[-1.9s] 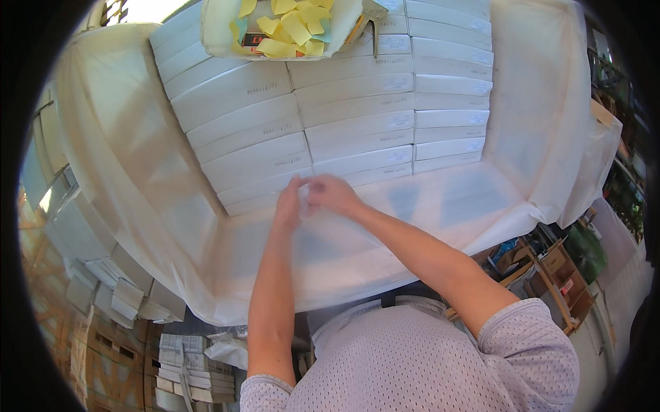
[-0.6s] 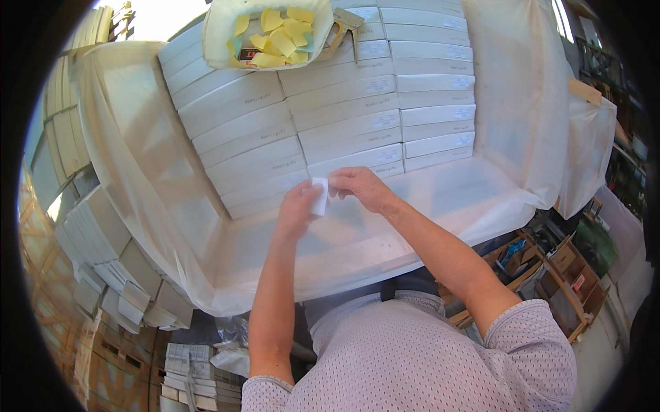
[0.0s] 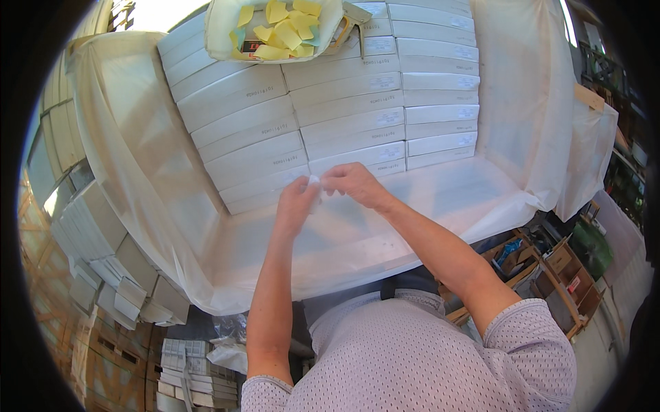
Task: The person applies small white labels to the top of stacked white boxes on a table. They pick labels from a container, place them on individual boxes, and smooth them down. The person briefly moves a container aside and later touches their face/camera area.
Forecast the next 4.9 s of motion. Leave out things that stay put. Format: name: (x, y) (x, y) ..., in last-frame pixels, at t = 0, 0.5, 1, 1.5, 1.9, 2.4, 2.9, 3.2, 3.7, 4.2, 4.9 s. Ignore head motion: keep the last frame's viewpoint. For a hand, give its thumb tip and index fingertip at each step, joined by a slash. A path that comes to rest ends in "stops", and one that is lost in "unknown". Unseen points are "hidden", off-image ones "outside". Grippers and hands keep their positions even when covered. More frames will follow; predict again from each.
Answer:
small white label: (315, 185) (316, 185) (310, 192) (313, 183) (316, 174) (325, 129) (316, 137) (287, 143) stops
yellow backing paper: hidden hidden hidden hidden (320, 177) (312, 135) (252, 14) hidden hidden hidden hidden
left hand: (318, 183)/(318, 187) (314, 188)/(311, 190) (309, 182)/(313, 184) (311, 181)/(315, 182) (314, 173)/(316, 172) (299, 137)/(301, 140) (237, 49)/(234, 49) (260, 148)/(265, 148) (275, 158)/(275, 151) (284, 150)/(274, 152) (269, 156)/(290, 159)
right hand: (326, 182)/(325, 188) (321, 187)/(327, 186) (323, 180)/(322, 177) (322, 178)/(323, 177) (322, 171)/(322, 171) (337, 131)/(334, 135) (323, 141)/(321, 141) (297, 153)/(296, 150) (296, 153)/(296, 148) (299, 148)/(306, 152) (301, 149)/(302, 148)

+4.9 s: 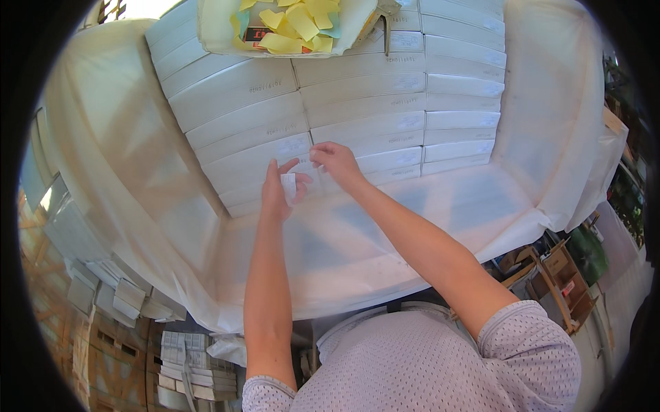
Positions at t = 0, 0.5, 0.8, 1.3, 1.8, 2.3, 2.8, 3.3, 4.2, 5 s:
small white label: (289, 187) (358, 222) (386, 219) (386, 232) (368, 230) (363, 224) (360, 217) (353, 225) (373, 208) (372, 126)
yellow backing paper: hidden hidden hidden hidden hidden hidden hidden hidden (337, 184) (287, 65)
left hand: (274, 160)/(297, 162) (313, 166)/(345, 174) (343, 187)/(348, 191) (342, 191)/(346, 194) (336, 194)/(340, 197) (335, 193)/(338, 198) (334, 196)/(337, 201) (327, 193)/(334, 197) (333, 182)/(339, 180) (270, 79)/(276, 80)
right hand: (311, 154)/(311, 151) (336, 184)/(336, 183) (358, 183)/(353, 185) (357, 191)/(349, 192) (349, 192)/(342, 194) (347, 191)/(341, 193) (345, 191)/(345, 192) (343, 191)/(341, 187) (344, 179)/(345, 181) (369, 126)/(364, 129)

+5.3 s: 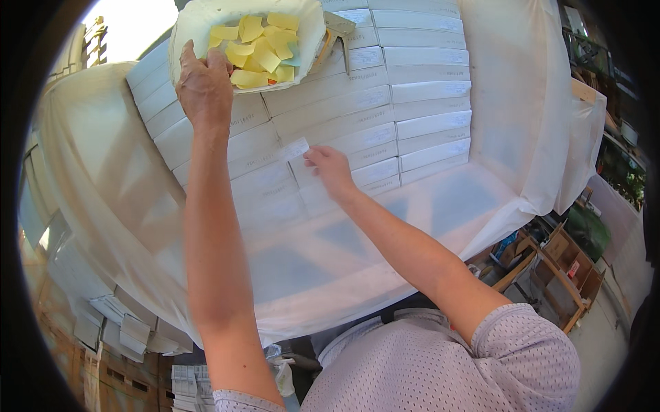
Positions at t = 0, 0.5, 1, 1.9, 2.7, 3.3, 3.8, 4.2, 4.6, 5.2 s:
white plastic tub of paper scraps: (247, 43) (247, 43) (247, 43) (247, 38) (427, 150) (446, 145) stops
metal staple gun with yellow handle: (334, 37) (334, 37) (334, 37) (334, 37) (334, 37) (334, 35) (341, 117) (338, 128) stops
small white label: (296, 149) (256, 137) stops
left hand: (210, 57)/(204, 54) (260, 170)/(253, 157) (262, 159)/(250, 143) (275, 163)/(259, 146) (276, 135)/(263, 127) (307, 63)/(297, 67) (312, 138)/(309, 137) (310, 148)/(306, 145) (307, 149)/(304, 147) (309, 137)/(305, 135)
right hand: (309, 152)/(306, 152) (272, 147)/(269, 142) (274, 143)/(275, 142) (280, 67)/(300, 70) (469, 148)/(463, 137) (439, 108)/(436, 96) (338, 56)/(340, 47) (322, 53)/(328, 48) (331, 52)/(334, 52) (336, 54)/(340, 56)

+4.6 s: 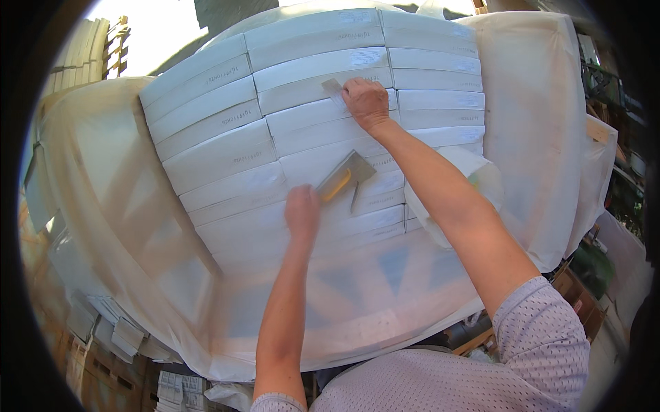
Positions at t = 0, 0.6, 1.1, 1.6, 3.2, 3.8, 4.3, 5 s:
small white label: (332, 88) (340, 89) (324, 168) (318, 208) (306, 231) stops
left hand: (313, 191)/(311, 188) (316, 179)/(313, 176) (312, 157)/(328, 156) (313, 197)/(323, 195) (309, 229)/(311, 227) (310, 234)/(310, 232) (301, 230)/(303, 228) (300, 232)/(308, 229)
right hand: (344, 91)/(348, 91) (349, 93)/(353, 96) (334, 169)/(334, 175) (326, 192)/(328, 192) (320, 229)/(319, 231) (318, 233)/(321, 234) (316, 226)/(317, 229) (317, 224)/(318, 226)

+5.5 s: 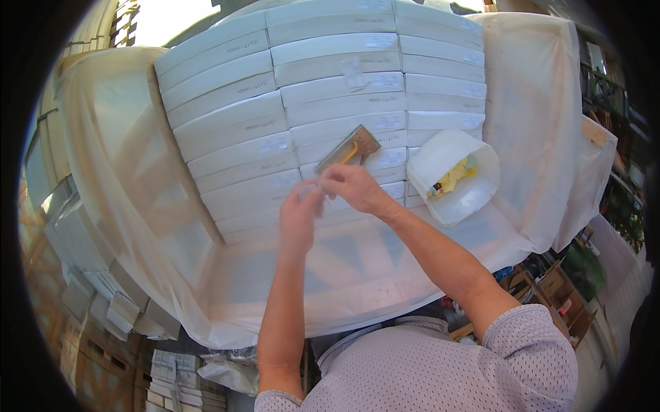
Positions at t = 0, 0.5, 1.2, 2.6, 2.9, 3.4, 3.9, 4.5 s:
small white label: (312, 185) (344, 185) (361, 182) (256, 108) (263, 106) (267, 106) (261, 107) (261, 107)
small white label: hidden hidden hidden hidden hidden hidden (279, 163) (314, 185)
left hand: (317, 188)/(319, 185) (335, 189)/(335, 187) (359, 185)/(359, 189) (258, 143)/(254, 130) (258, 128)/(251, 113) (259, 132)/(251, 113) (261, 145)/(282, 139) (309, 178)/(319, 179)
right hand: (325, 182)/(325, 188) (344, 185)/(343, 188) (376, 182)/(374, 185) (266, 121)/(270, 111) (272, 119)/(273, 110) (271, 109)/(287, 113) (289, 141)/(293, 146) (324, 165)/(324, 171)

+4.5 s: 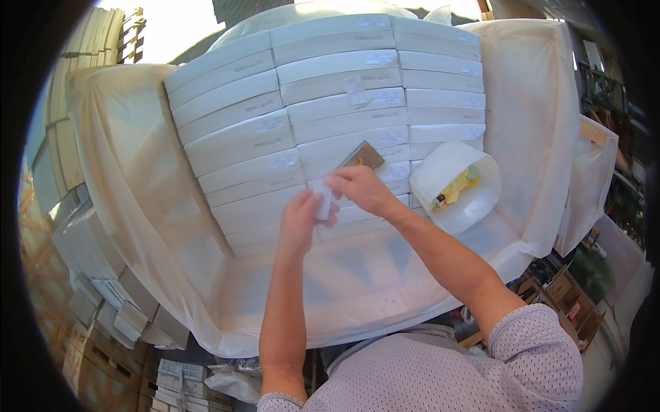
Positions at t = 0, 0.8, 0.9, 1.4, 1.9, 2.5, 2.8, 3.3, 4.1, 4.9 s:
small white label: (321, 200) (324, 209) (321, 210) (319, 205) (318, 206) (319, 208) (324, 207) (316, 212) (369, 200) (456, 167)
yellow backing paper: hidden hidden hidden hidden hidden hidden hidden hidden (373, 206) (438, 200)
left hand: (316, 193)/(326, 194) (321, 202)/(328, 205) (320, 201)/(326, 205) (321, 206)/(325, 207) (321, 208)/(325, 210) (322, 211)/(326, 213) (326, 212)/(330, 215) (316, 208)/(324, 211) (367, 202)/(371, 200) (438, 214)/(433, 209)
right hand: (330, 181)/(330, 187) (334, 202)/(331, 204) (334, 200)/(330, 203) (330, 204)/(328, 206) (332, 203)/(329, 207) (329, 207)/(330, 211) (331, 210)/(337, 209) (332, 204)/(332, 202) (377, 198)/(373, 200) (470, 169)/(465, 168)

